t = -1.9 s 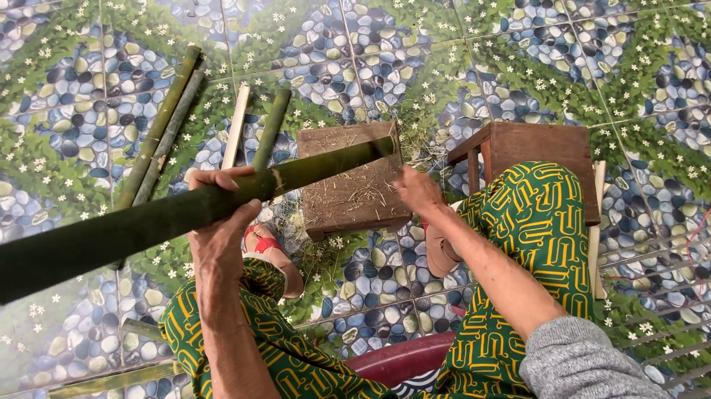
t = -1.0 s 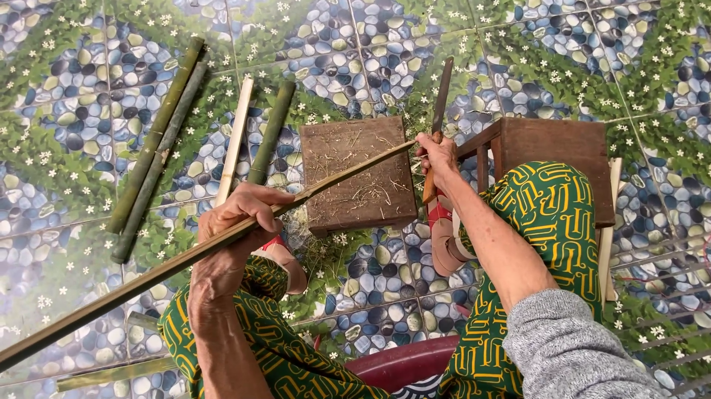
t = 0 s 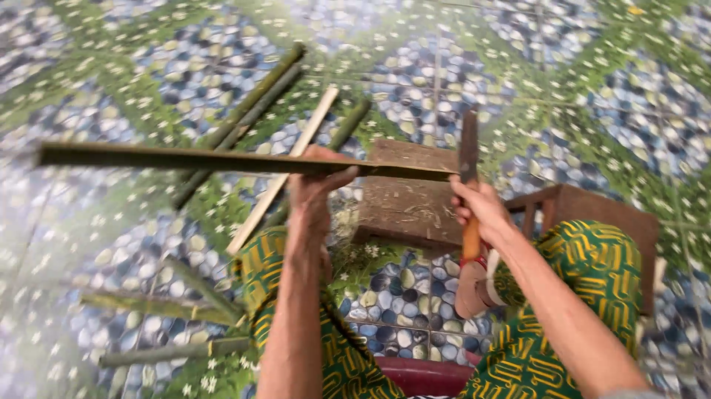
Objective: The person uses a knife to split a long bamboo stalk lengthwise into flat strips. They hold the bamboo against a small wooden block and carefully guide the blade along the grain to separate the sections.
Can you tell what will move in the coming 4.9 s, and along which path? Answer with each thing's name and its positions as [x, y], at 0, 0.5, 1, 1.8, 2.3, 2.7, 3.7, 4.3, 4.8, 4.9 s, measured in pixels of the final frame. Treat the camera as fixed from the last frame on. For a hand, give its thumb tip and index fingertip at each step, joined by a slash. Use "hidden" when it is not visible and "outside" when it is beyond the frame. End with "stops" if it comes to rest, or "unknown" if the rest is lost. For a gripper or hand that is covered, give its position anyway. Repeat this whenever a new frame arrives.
long split bamboo strip: [300, 166] [311, 152] [283, 162] [319, 175] [313, 176] [303, 173] [302, 175] [287, 173] [284, 175] [281, 175]
knife with orange wooden handle: [469, 183] [471, 209] [466, 209] [474, 210] [454, 208] [465, 215] [472, 196] [474, 197] [443, 205] [447, 206]
left hand: [359, 169]/[338, 163] [359, 164]/[350, 152] [331, 161]/[318, 160] [345, 172]/[317, 169] [342, 173]/[314, 164] [330, 167]/[300, 151] [339, 173]/[320, 153] [301, 166]/[281, 163] [296, 167]/[280, 166] [294, 166]/[278, 167]
right hand: [452, 179]/[456, 189] [465, 204]/[469, 209] [457, 218]/[459, 209] [463, 236]/[462, 229] [455, 236]/[456, 223] [456, 218]/[453, 218] [467, 196]/[467, 195] [471, 206]/[471, 202] [448, 216]/[450, 198] [447, 217]/[449, 199]

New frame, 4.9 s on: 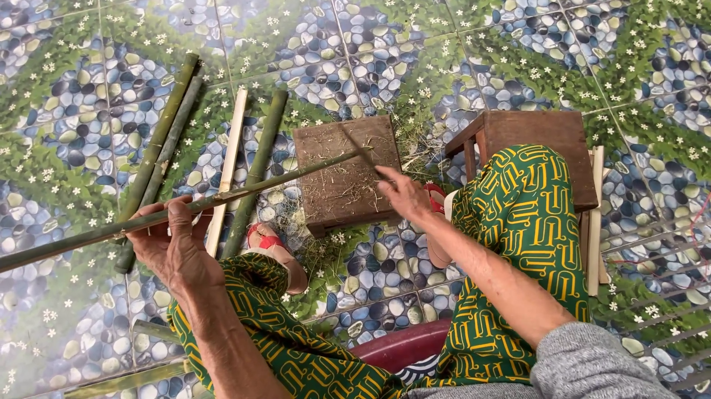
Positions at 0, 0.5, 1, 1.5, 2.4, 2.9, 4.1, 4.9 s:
long split bamboo strip: [167, 216] [178, 215] [181, 210] [182, 212] [178, 211] [184, 212] [186, 211] [177, 212]
knife with orange wooden handle: [379, 173] [370, 176] [371, 170] [381, 169] [365, 165] [384, 162] stops
left hand: [176, 203]/[162, 209] [177, 200]/[156, 212] [186, 198]/[165, 206] [192, 199]/[172, 205] [193, 197]/[181, 202] [199, 195]/[187, 200] [196, 197]/[181, 202] [182, 197]/[163, 211]
right hand: [382, 184]/[379, 166] [372, 184]/[366, 170] [374, 179]/[368, 165] [380, 173]/[376, 161] [371, 172]/[368, 161] [380, 168]/[379, 160] [374, 172]/[375, 162] [383, 172]/[380, 160]

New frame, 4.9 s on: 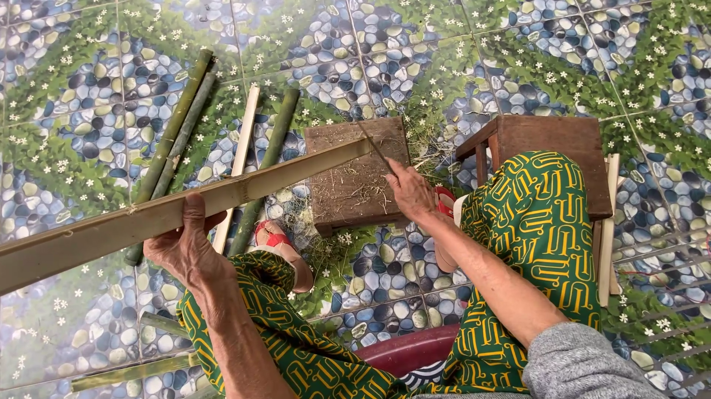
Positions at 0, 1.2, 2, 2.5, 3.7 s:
long split bamboo strip: [187, 208] [186, 206] [185, 203] [188, 207] [173, 213]
knife with orange wooden handle: [390, 167] [374, 164] [382, 161] [397, 165] [423, 145]
left hand: [193, 193]/[173, 207] [193, 192]/[179, 203] [193, 192]/[173, 202] [193, 193]/[171, 203] [212, 198]/[197, 194]
right hand: [393, 174]/[390, 161] [382, 174]/[377, 161] [383, 172]/[380, 160] [390, 171]/[388, 162] [420, 142]/[421, 143]

